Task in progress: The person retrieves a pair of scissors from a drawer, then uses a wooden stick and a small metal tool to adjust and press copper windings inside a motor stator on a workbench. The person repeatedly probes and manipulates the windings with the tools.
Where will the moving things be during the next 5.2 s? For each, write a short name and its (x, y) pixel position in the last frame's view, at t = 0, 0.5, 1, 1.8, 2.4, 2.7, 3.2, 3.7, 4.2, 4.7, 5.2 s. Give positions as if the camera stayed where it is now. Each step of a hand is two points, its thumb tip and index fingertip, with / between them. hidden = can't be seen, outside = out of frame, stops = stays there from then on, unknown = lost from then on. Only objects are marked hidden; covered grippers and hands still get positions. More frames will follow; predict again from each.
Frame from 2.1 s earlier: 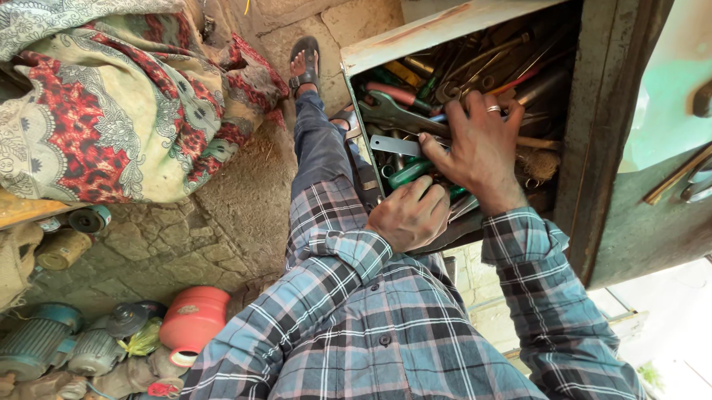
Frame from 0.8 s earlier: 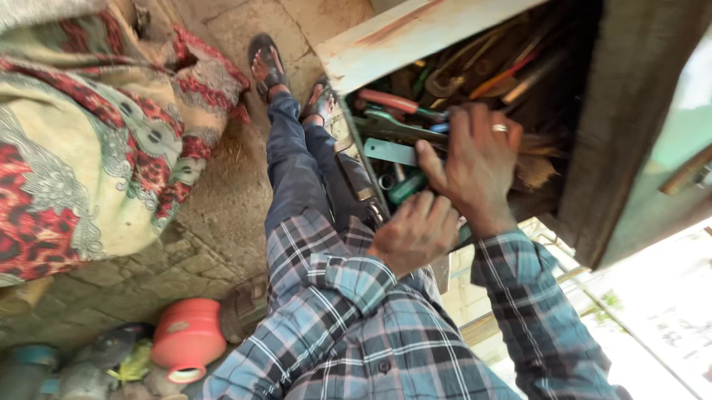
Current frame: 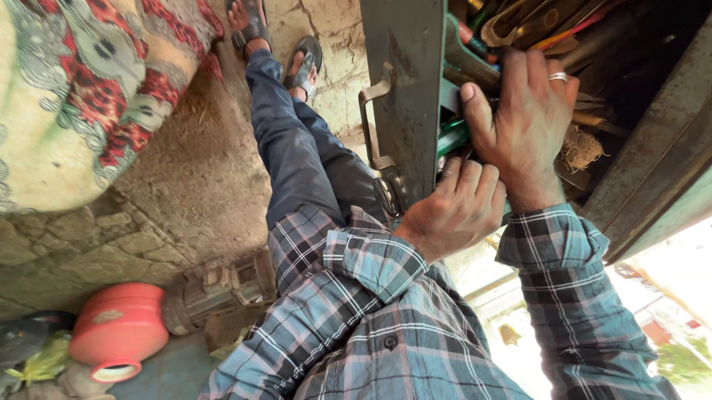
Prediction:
metal tool drawer: (523, 100) (523, 100) (523, 100) (523, 100) (523, 100) (523, 100) (523, 100) (414, 24) (437, 33) (454, 11) (445, 17)
large steel spanner: (473, 67) (494, 52) hidden hidden (547, 139) (618, 21) outside outside stops
long flat rusty file: hidden hidden hidden hidden (472, 68) (472, 68) (472, 68) (472, 68) (472, 68) outside outside
rusty metal pipe: hidden hidden hidden (692, 275) (692, 275) (692, 275) (692, 275) (692, 275) (568, 102) hidden hidden
left hand: (488, 192)/(474, 189) (492, 185)/(474, 179) (496, 203)/(480, 200) (506, 240)/(484, 184) (475, 183)/(439, 134) (452, 118)/(417, 47) outside outside outside outside outside
right hand: (466, 92)/(503, 70) (448, 112)/(516, 56) (544, 64)/(567, 13) (599, 244)/outside (532, 276)/(654, 261) (507, 252)/(594, 233) (427, 204)/(461, 193) (443, 157)/(486, 163) (440, 99)/(475, 131) unknown

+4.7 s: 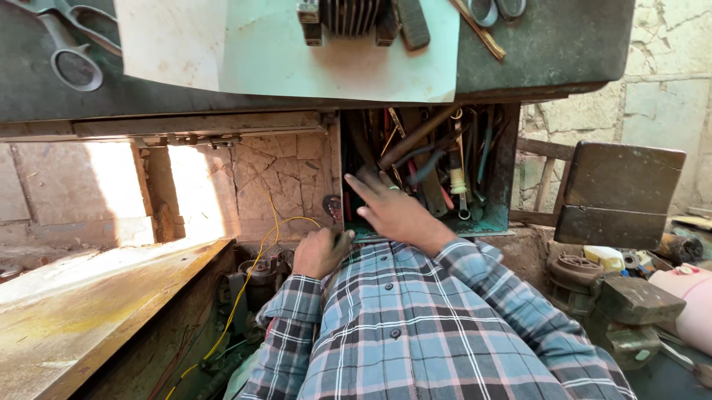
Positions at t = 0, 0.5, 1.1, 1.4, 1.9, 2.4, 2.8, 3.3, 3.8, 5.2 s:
metal tool drawer: (425, 170) (428, 171) (431, 165) (432, 159) (432, 160) (430, 165) (428, 126) (406, 57) hidden hidden
small motor stator with copper windings: (349, 17) (349, 17) (349, 17) (349, 17) (349, 17) (349, 17) (349, 17) (349, 17) outside outside
flat dark wooden stick: (413, 23) (413, 23) (413, 23) (413, 23) (413, 23) (413, 23) (413, 23) outside outside hidden
long flat rusty file: (363, 147) (377, 171) (378, 166) (386, 154) (353, 162) (353, 162) hidden hidden hidden hidden
left hand: (352, 234)/(342, 239) (354, 232)/(341, 246) (354, 227)/(344, 242) (354, 225)/(347, 238) (353, 225)/(345, 235) (354, 216)/(344, 228) (348, 146)/(354, 162) outside outside outside
right hand: (355, 210)/(345, 170) (483, 192)/(488, 185) (387, 220)/(406, 201) (393, 203)/(399, 197) (400, 187)/(404, 177) (485, 140)/(488, 134) (516, 65)/(521, 56) outside outside outside

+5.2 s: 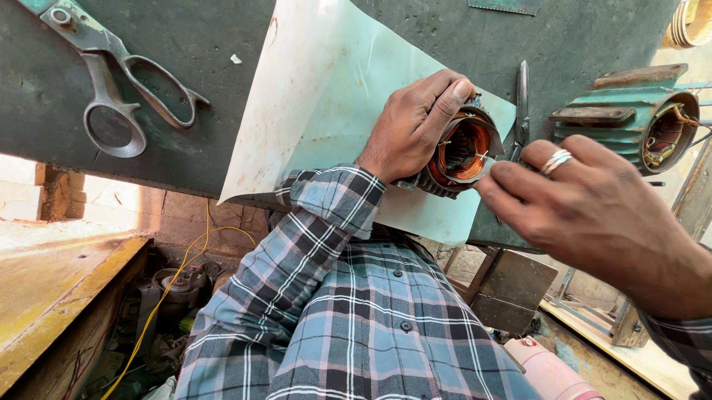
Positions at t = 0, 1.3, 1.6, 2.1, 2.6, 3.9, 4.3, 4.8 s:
flat dark wooden stick: hidden (523, 190) (502, 181) (508, 175) (514, 168) (512, 180) (509, 181) (506, 187)
right hand: (521, 208)/(496, 178) (566, 215)/(531, 190) (532, 214)/(508, 186) (528, 204)/(487, 173) (517, 186)/(506, 173) (499, 186)/(504, 173) (528, 203)/(502, 180) (492, 192)/(493, 176)

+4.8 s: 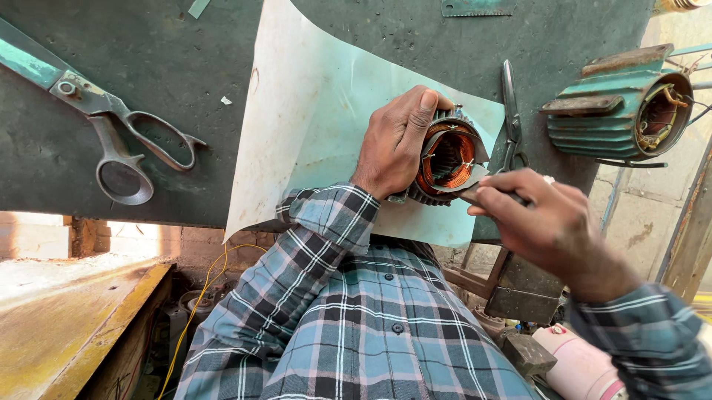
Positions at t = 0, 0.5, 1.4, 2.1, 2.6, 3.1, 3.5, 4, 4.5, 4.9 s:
flat dark wooden stick: (492, 197) (514, 199) (489, 203) (487, 194) (483, 193) (482, 204) (493, 204) (471, 198) stops
right hand: (476, 203)/(475, 189) (524, 213)/(504, 193) (477, 208)/(479, 199) (517, 213)/(488, 195) (497, 202)/(470, 195) (473, 215)/(478, 204) (509, 213)/(494, 202) (492, 208)/(479, 201) (473, 213)/(472, 202) (492, 215)/(480, 199)

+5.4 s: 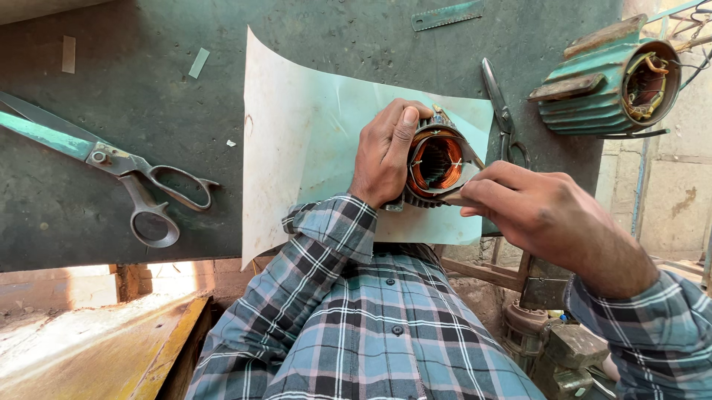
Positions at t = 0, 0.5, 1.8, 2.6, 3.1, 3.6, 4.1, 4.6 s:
flat dark wooden stick: (456, 199) (451, 201) (458, 199) (474, 206) (462, 204) (469, 207) (476, 212) (460, 212)
left hand: (410, 110)/(426, 117) (393, 110)/(424, 112) (447, 83)/(459, 99) (467, 103)/(462, 131) (422, 106)/(430, 126) stops
right hand: (465, 215)/(468, 197) (457, 207)/(457, 196) (491, 213)/(466, 201) (518, 216)/(490, 204) (500, 221)/(466, 203) (476, 218)/(474, 213) (518, 231)/(488, 214) (460, 213)/(462, 207)

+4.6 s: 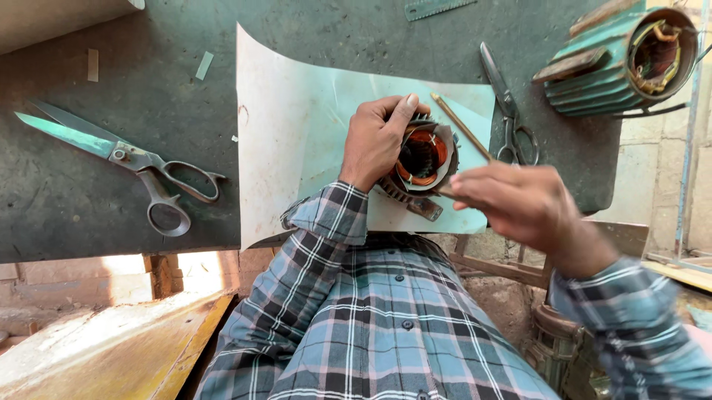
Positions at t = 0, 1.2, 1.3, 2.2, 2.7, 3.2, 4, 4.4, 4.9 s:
flat dark wooden stick: (451, 192) (448, 191) (450, 193) (440, 191) (445, 192) (445, 158) (457, 189) (476, 190) (439, 194)
right hand: (451, 193)/(452, 187) (467, 205)/(450, 194) (456, 207)/(452, 197) (448, 195)/(445, 187) (440, 206)/(447, 187) (435, 186)/(438, 171) (432, 188)/(460, 174) (457, 199)/(478, 180) (438, 198)/(449, 193)

